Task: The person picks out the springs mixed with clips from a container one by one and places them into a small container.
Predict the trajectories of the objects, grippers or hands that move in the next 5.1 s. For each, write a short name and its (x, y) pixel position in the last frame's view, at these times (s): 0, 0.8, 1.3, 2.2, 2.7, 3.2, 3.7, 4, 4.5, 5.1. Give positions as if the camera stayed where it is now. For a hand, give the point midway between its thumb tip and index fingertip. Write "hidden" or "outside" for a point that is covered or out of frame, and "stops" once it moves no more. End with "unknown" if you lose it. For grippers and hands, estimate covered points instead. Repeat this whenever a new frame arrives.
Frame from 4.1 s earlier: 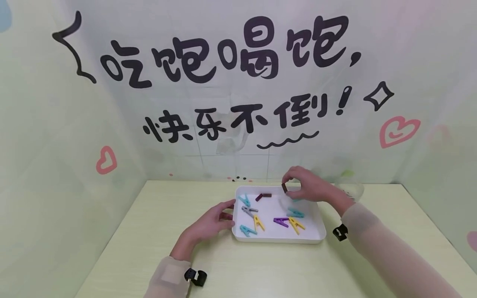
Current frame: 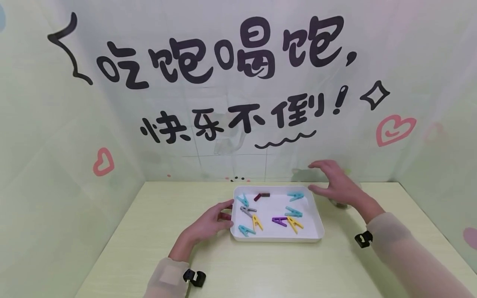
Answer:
dark brown spring: (265, 195) (265, 195) (265, 195) (269, 201) (275, 194) (284, 189) (293, 184) (299, 184) (314, 183) (331, 182)
right hand: (302, 177) (272, 186) (262, 197) (263, 204) (270, 196) (279, 190) (288, 188) (294, 187) (308, 187) (324, 185)

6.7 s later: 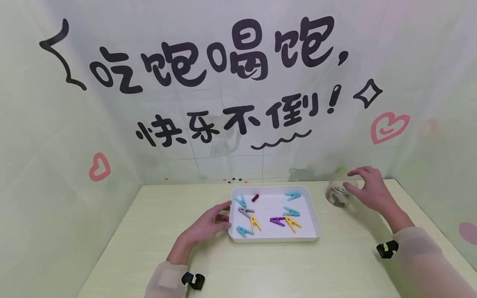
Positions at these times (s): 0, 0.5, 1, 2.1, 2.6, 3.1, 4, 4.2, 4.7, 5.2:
right hand: (339, 180) (335, 174) (326, 175) (294, 177) (276, 178) (259, 183) (249, 198) (249, 200) (251, 202) (256, 198)

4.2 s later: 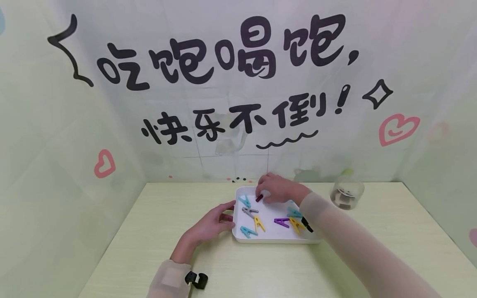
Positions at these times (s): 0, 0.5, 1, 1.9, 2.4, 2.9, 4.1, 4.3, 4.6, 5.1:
dark red spring: (259, 198) (263, 200) (268, 196) (278, 187) (289, 183) (302, 180) (344, 177) (348, 177) (350, 177) hidden
right hand: (253, 200) (256, 202) (260, 198) (271, 190) (281, 187) (295, 184) (336, 180) (340, 180) (343, 180) unknown

